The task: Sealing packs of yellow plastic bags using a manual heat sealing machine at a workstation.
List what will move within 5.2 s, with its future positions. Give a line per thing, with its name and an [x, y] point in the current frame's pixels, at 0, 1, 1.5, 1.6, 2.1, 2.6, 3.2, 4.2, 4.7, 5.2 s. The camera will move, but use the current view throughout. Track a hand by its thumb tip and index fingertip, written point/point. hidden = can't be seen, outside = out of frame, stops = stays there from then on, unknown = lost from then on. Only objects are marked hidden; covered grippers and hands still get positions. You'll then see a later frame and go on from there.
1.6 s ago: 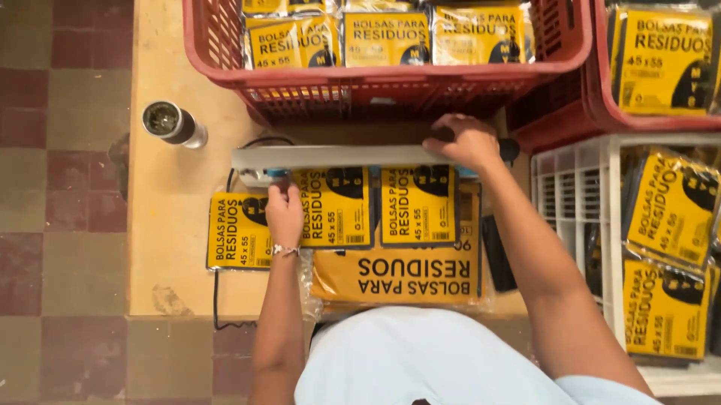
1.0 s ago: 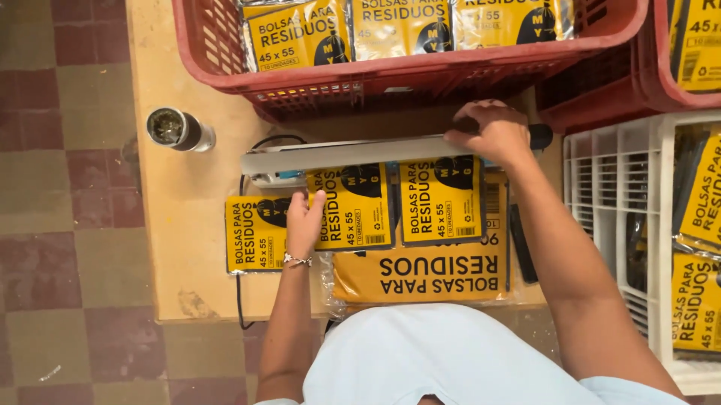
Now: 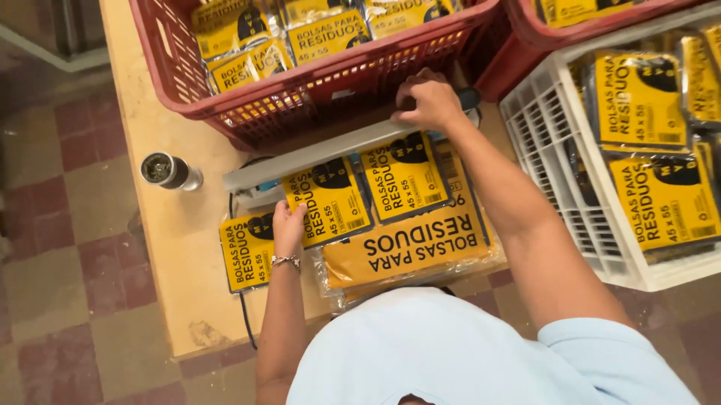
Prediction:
heat sealer lever with black grip: [349, 143] [354, 112] stops
small yellow bag pack: [329, 200] [349, 198] [533, 179] [649, 147] hidden hidden hidden hidden hidden hidden
small yellow bag pack: [403, 175] [390, 198] [542, 177] [662, 145] hidden hidden hidden hidden hidden hidden
stack of yellow bag packs: hidden hidden hidden hidden hidden hidden hidden outside outside [243, 235]
left hand: [304, 203]/[302, 204] [348, 203]/[321, 196] [422, 209]/[415, 201] [409, 210]/[406, 202] [340, 231]/[332, 230] [241, 241]/[224, 243] [236, 226]/[239, 230] outside outside [241, 259]/[226, 266]
right hand: [392, 115]/[400, 105] [398, 196]/[402, 185] [582, 186]/[591, 156] [706, 160]/outside outside [515, 121]/[506, 116] outside unknown

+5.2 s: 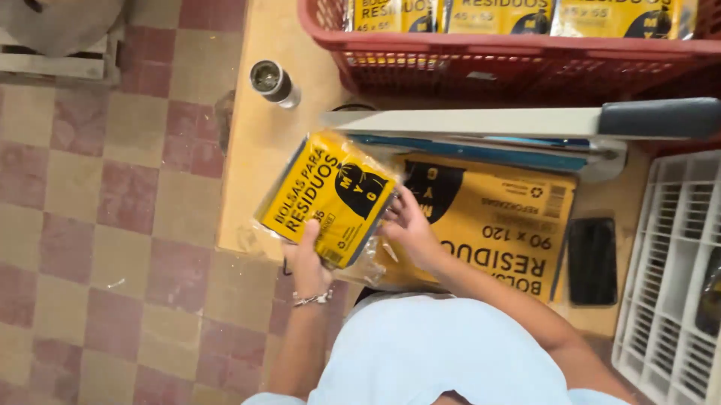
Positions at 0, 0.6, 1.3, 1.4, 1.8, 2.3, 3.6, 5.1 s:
small yellow bag pack: hidden hidden [319, 202] [312, 210] [394, 237] [492, 223] [510, 226] [494, 206]
small yellow bag pack: hidden hidden hidden hidden [307, 213] [336, 200] [425, 222] [407, 181]
left hand: [318, 219]/[301, 216] [313, 186]/[287, 178] [292, 162]/[290, 161] [281, 171]/[277, 172] [282, 192]/[283, 197] [319, 155]/[311, 153] [391, 174]/[393, 167] [375, 146]/[368, 146]
right hand: [376, 229]/[385, 181] [340, 216]/[366, 181] [343, 190]/[343, 182] [344, 190]/[336, 187] [443, 240]/[432, 240] [547, 187]/[540, 185] [468, 206]/[456, 203] [442, 192]/[455, 179]

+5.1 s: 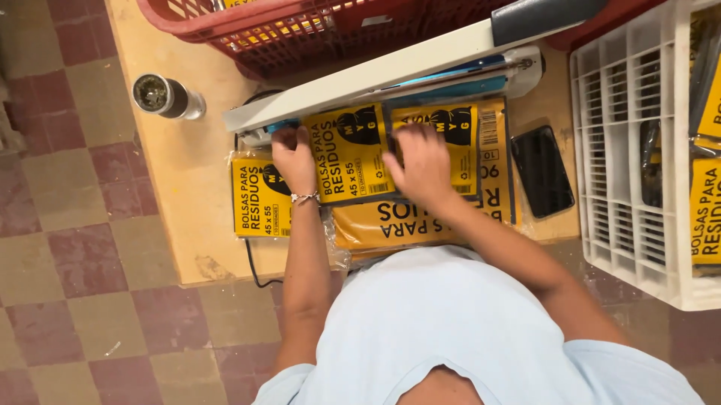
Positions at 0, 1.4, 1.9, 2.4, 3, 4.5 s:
heat sealer lever with black grip: [411, 63] [411, 63] [383, 77] [369, 91] [373, 92] [371, 87]
small yellow bag pack: [439, 150] [441, 131] stops
left hand: [303, 128]/[297, 131] [304, 128]/[292, 135] [300, 134]/[293, 138] [302, 139]/[294, 142] [302, 140]/[290, 140] [319, 150]/[309, 149]
right hand: [383, 153]/[392, 136] [401, 167]/[404, 130] [441, 34]/[485, 47] [432, 60]/[456, 51] [432, 63]/[457, 45] [434, 62]/[450, 43]

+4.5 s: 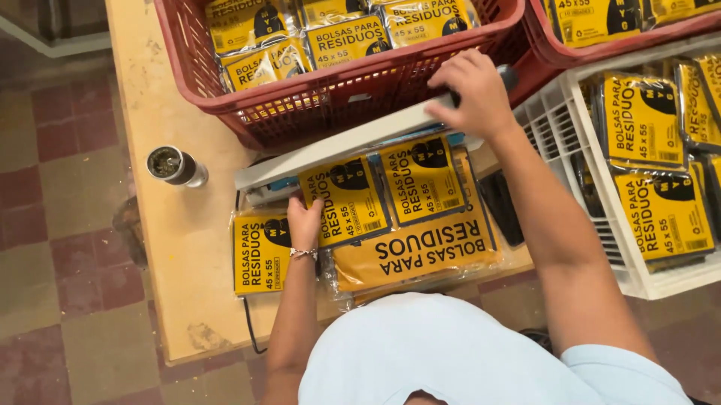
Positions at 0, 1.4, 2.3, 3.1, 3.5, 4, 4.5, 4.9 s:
heat sealer lever with black grip: [372, 133] [402, 120] stops
small yellow bag pack: [422, 179] [533, 211] hidden hidden hidden hidden hidden hidden
small yellow bag pack: [346, 201] [547, 214] hidden hidden hidden hidden hidden hidden
small yellow bag pack: [264, 253] [264, 253] [264, 253] [283, 251] [305, 255] [394, 226] [421, 190] [421, 178]
small yellow bag pack: hidden hidden hidden hidden [302, 256] [390, 235] [363, 216] [351, 202]
left hand: [320, 198]/[311, 198] [522, 214]/[518, 198] [282, 236]/[247, 238] [249, 210]/[249, 211] [256, 271]/[252, 278] [350, 212]/[353, 212] [320, 191]/[323, 192] [308, 181]/[302, 185]
right hand: [420, 111]/[428, 98] [590, 213]/[595, 182] [500, 176]/[485, 161] [313, 272]/[306, 240] [319, 270]/[312, 222] [431, 196]/[426, 208] [440, 151]/[435, 148] [448, 136]/[445, 128]

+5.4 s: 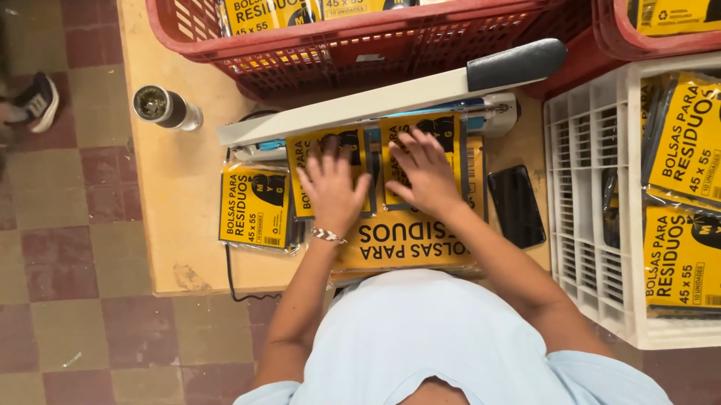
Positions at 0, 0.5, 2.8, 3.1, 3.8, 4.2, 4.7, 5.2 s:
heat sealer lever with black grip: [392, 98] [392, 98] [358, 118] [362, 116] [372, 112] [387, 112] stops
small yellow bag pack: [421, 159] [419, 162] [344, 192] [344, 192] [344, 192] [398, 185] [412, 193] [489, 231]
small yellow bag pack: [329, 172] [328, 173] [337, 174] [334, 174] [335, 169] [333, 175] [335, 239] [446, 210]
left hand: [363, 170]/[345, 153] [380, 176]/[365, 146] [310, 177]/[301, 167] [309, 180]/[298, 166] [316, 174]/[311, 166] [309, 189]/[305, 173] [303, 239]/[303, 239] [418, 213]/[418, 197]
right hand: [386, 180]/[392, 146] [380, 190]/[386, 151] [434, 103]/[435, 90] unknown

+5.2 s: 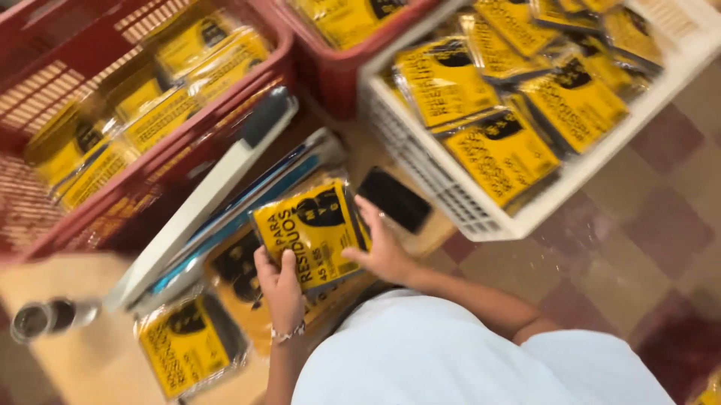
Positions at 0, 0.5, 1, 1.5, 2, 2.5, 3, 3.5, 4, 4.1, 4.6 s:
small yellow bag pack: [319, 231] [535, 88] hidden hidden hidden hidden hidden hidden hidden hidden hidden
small yellow bag pack: [310, 236] [493, 110] hidden hidden hidden hidden hidden hidden hidden hidden hidden
small yellow bag pack: [184, 343] [184, 343] [184, 343] [184, 343] [196, 340] [166, 349] [246, 318] [292, 268] [297, 214] stops
small yellow bag pack: hidden hidden hidden hidden hidden [168, 354] [248, 327] [289, 277] [296, 275] [295, 274] [248, 268]
left hand: [289, 253]/[283, 242] [348, 236]/[341, 211] [284, 292]/[280, 286] [195, 353]/[169, 365] [179, 336]/[159, 344] [150, 369]/[137, 365] [197, 331]/[202, 330] [232, 259]/[241, 255] [250, 275]/[246, 280] [244, 277]/[244, 281] [202, 276]/[195, 280]
right hand: [343, 247]/[356, 197] [548, 103]/[552, 67] outside [311, 290]/[291, 285] [219, 362]/[221, 323] [203, 349]/[202, 300] [267, 279]/[263, 273] [296, 217]/[298, 221] [305, 215]/[302, 208] [301, 214]/[299, 209] [312, 172]/[312, 165]

